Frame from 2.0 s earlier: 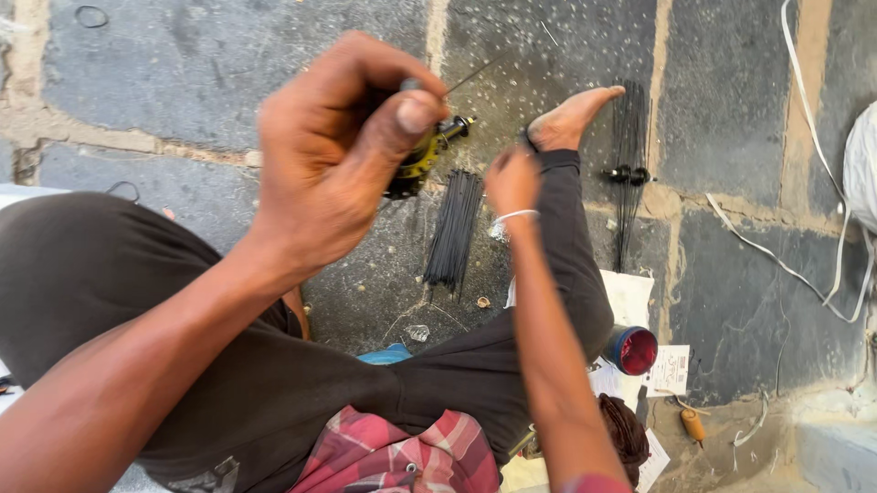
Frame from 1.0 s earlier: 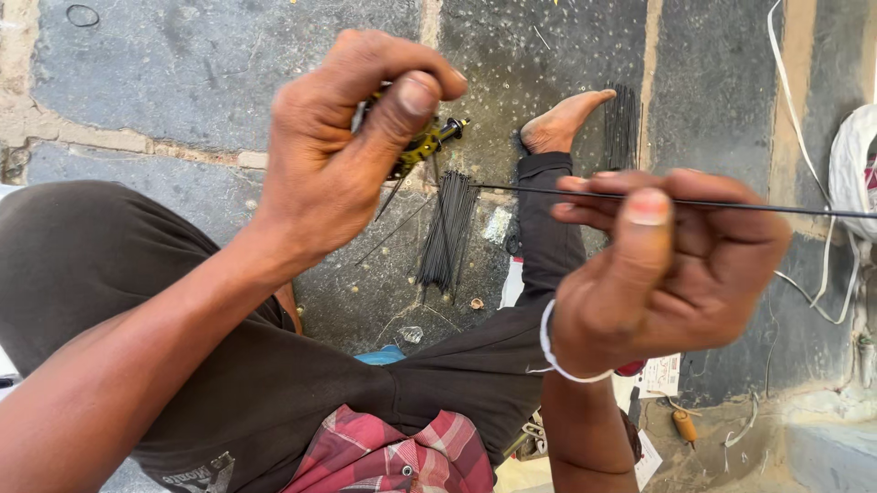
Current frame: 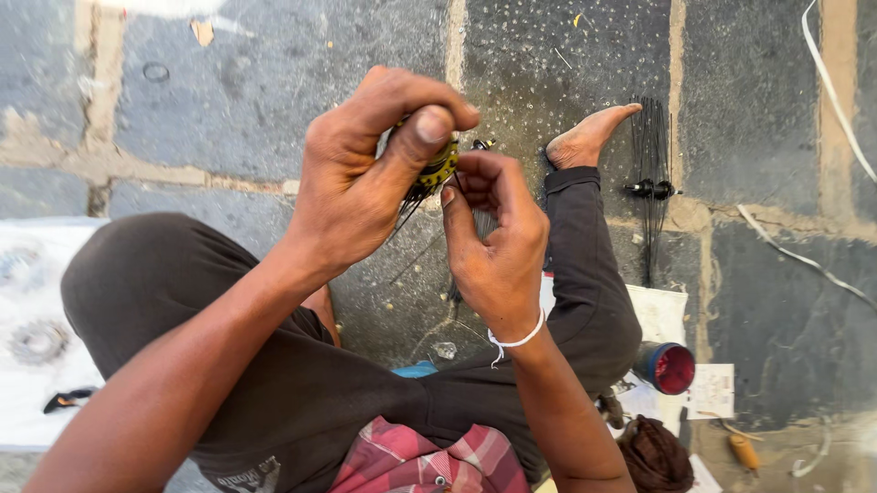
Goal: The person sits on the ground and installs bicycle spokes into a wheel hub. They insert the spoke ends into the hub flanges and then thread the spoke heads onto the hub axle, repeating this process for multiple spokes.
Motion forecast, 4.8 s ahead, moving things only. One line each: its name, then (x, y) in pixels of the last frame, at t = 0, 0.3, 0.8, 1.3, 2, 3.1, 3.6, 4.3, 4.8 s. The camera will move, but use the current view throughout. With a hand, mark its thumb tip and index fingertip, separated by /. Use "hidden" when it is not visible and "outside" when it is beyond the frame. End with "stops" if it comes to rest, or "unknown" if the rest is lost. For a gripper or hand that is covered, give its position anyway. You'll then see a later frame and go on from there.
black bicycle rear hub with spokes: (430, 164) (446, 178) (449, 169) (396, 144) (462, 231) (476, 246) (438, 207) (440, 201) (432, 201)
single black spoke: (458, 185) (486, 210) (461, 230) hidden hidden hidden hidden hidden hidden
left hand: (441, 125)/(457, 127) (451, 134)/(467, 144) (459, 132)/(461, 130) (375, 56)/(396, 66) (425, 70)/(439, 113) (514, 120)/(501, 156) (399, 28)/(426, 86) (399, 45)/(427, 98) (370, 71)/(388, 128)
right hand: (447, 191)/(461, 160) (456, 195)/(481, 148) (417, 209)/(456, 146) (512, 237)/(518, 215) (603, 120)/(615, 73) unknown

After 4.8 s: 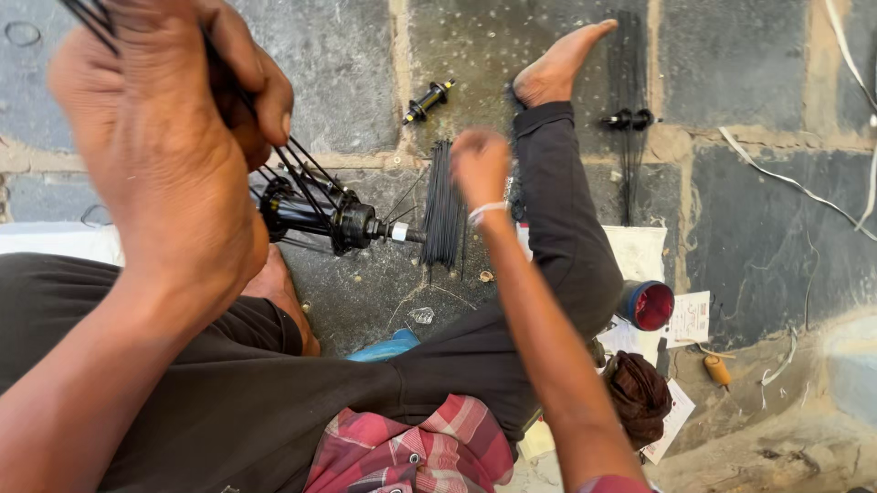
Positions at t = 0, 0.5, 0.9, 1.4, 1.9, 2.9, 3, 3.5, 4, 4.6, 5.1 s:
black bicycle rear hub with spokes: (318, 216) (276, 150) (291, 164) (289, 166) (286, 168) (377, 248) (377, 247) (359, 251) (358, 258) (368, 260) (383, 270)
bunch of black spokes: hidden hidden hidden (447, 201) (481, 207) (526, 302) (518, 294) (538, 344) (473, 340) (575, 337) (544, 336)
left hand: (150, 48)/(240, 120) (172, 33)/(223, 104) (177, 44)/(223, 107) (161, 46)/(211, 100) (112, 30)/(178, 101) (184, 5)/(269, 120) (181, 11)/(268, 121) outside/(274, 125) (192, 14)/(281, 125) (181, 4)/(264, 133) (126, 8)/(230, 157)
right hand: (463, 141)/(454, 143) (385, 190)/(395, 194) (384, 193)/(396, 191) (444, 200)/(454, 202) (496, 180)/(499, 189) (533, 311)/(528, 277) (522, 300)/(514, 270) (591, 402)/(579, 354) (438, 329)/(451, 304) (582, 336)/(569, 295) (523, 324)/(519, 290)

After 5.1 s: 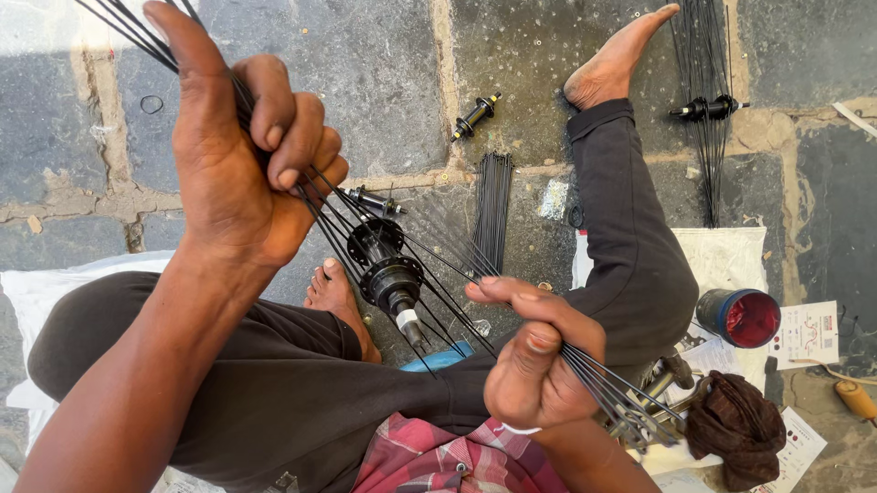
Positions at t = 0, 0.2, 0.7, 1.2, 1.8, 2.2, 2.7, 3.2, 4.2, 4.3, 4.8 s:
black bicycle rear hub with spokes: (386, 266) (371, 251) (382, 214) (382, 183) (374, 177) (377, 175) (378, 172) (373, 160) (367, 156) (370, 152) (364, 160)
bunch of black spokes: (548, 336) (504, 261) (639, 184) (521, 125) (548, 246) (553, 229) (554, 229) (541, 240) (487, 271) (494, 313) (454, 297)
left hand: (152, 39)/(251, 163) (121, 12)/(215, 131) (174, 27)/(191, 93) (166, 33)/(191, 89) (157, 33)/(183, 90) (142, 39)/(178, 98) (154, 45)/(169, 95) (127, 48)/(173, 93) (123, 59)/(182, 99) (126, 60)/(183, 100) (118, 64)/(174, 107)
right hand: (525, 322)/(523, 287) (490, 263)/(466, 229) (620, 163)/(641, 160) (525, 159)/(530, 155) (592, 242)/(643, 232) (517, 196)/(568, 198) (518, 191)/(563, 197) (541, 209)/(564, 199) (469, 240)/(494, 179) (470, 266)/(508, 211) (392, 257)/(448, 236)

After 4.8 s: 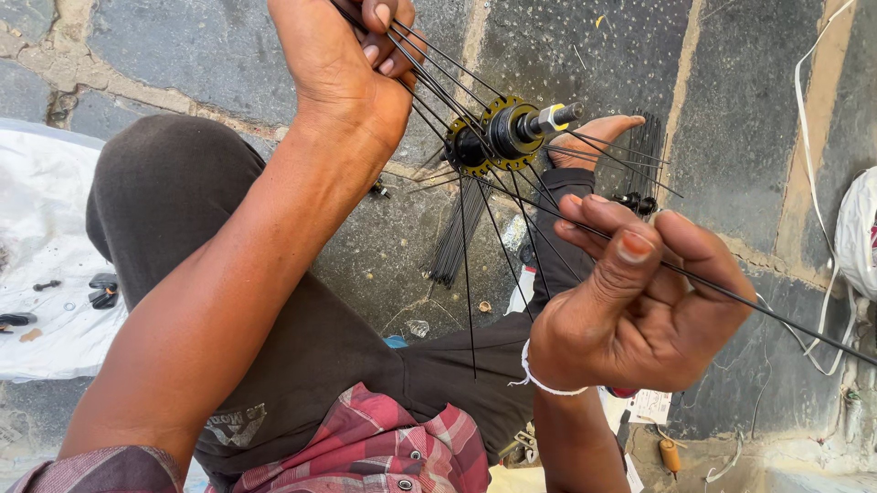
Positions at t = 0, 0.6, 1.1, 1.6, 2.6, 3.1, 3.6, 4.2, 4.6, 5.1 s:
black bicycle rear hub with spokes: (493, 137) (439, 130) (427, 98) (505, 136) (491, 138) (494, 139) (494, 140) (452, 141) (445, 116) (458, 137)
small bunch of black spokes: hidden hidden (499, 206) (681, 287) (641, 212) (630, 214) (602, 202) hidden hidden hidden
left hand: outside/(348, 12) outside/(323, 27) outside/(321, 41) outside/(388, 20) outside/(394, 31) outside/(392, 32) outside/(382, 28) outside/(370, 39) outside/(361, 56) outside/(402, 60)
right hand: (644, 227)/(668, 225) (552, 183)/(547, 187) (492, 210)/(496, 212) (669, 261)/(706, 275) (599, 180)/(625, 195) (589, 182)/(617, 190) (545, 176)/(585, 165) (562, 153)/(560, 155) (466, 215)/(480, 208) (659, 211)/(669, 208)

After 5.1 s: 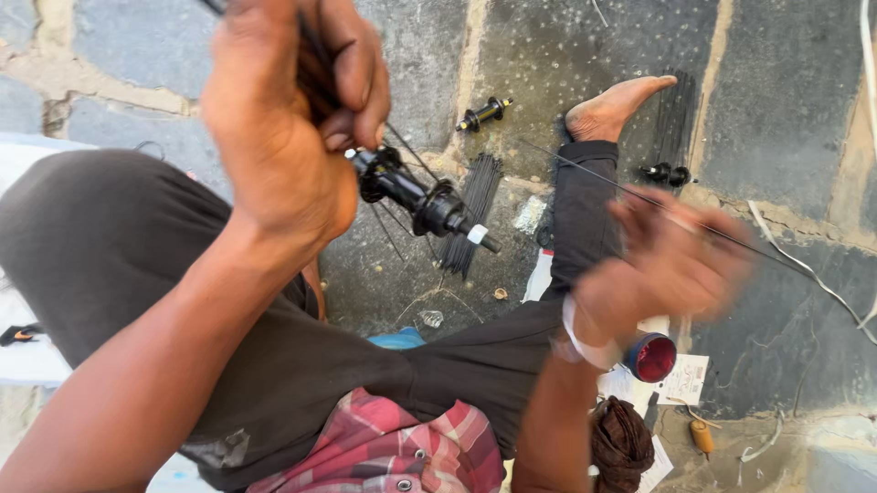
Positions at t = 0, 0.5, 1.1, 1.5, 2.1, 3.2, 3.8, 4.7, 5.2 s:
black bicycle rear hub with spokes: (411, 192) (404, 233) (404, 239) (395, 199) (389, 192) (448, 250) (415, 250) (412, 248) (405, 241)
single black spoke: (665, 210) (592, 274) hidden hidden hidden hidden hidden hidden hidden
few black spokes: hidden hidden hidden hidden (488, 209) (624, 414) (732, 331) (721, 330) (530, 236)
left hand: (233, 5)/(337, 104) outside/(348, 117) outside/(337, 116) (235, 1)/(326, 106) (202, 14)/(292, 109) outside/(326, 137) outside/(297, 95) outside/(292, 101) outside/(269, 110)
right hand: (679, 225)/(691, 220) (581, 256)/(607, 261) (484, 273)/(518, 226) (465, 193)/(471, 205) (481, 204)/(482, 211) (614, 442)/(614, 397) (746, 318)/(712, 292) (682, 308)/(670, 281) (511, 265)/(526, 230)

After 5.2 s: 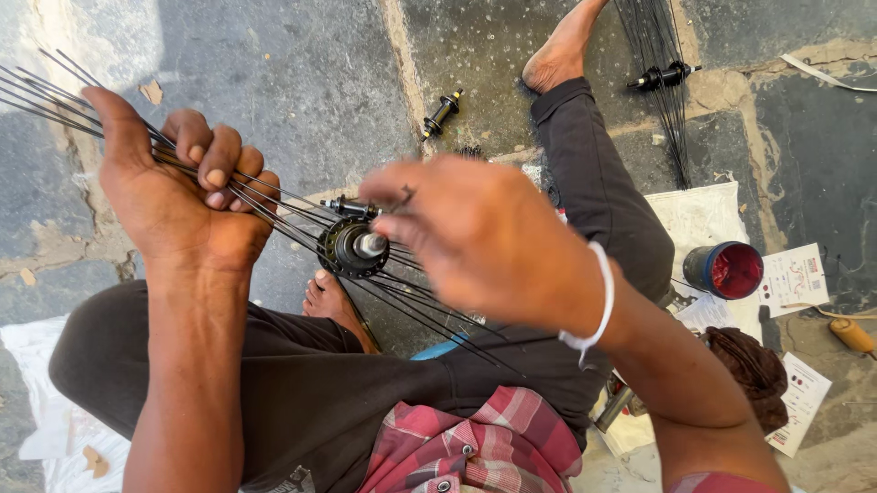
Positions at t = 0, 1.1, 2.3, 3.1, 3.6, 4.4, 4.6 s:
black bicycle rear hub with spokes: (352, 248) (334, 225) (360, 201) (347, 200) (349, 200) (323, 198) (302, 195)
few black spokes: hidden hidden (401, 86) (407, 125) (447, 141) hidden hidden
left hand: (77, 102)/(175, 184) (50, 104)/(155, 174) (41, 84)/(164, 151) (47, 97)/(156, 149) (50, 100)/(159, 150) (63, 135)/(159, 175) (61, 159)/(156, 191)
right hand: (394, 235)/(393, 199) (511, 154)/(512, 159) (432, 126)/(439, 86) (389, 169)/(385, 156) (411, 128)/(455, 119) (537, 72)/(532, 73) (491, 174)/(502, 181)

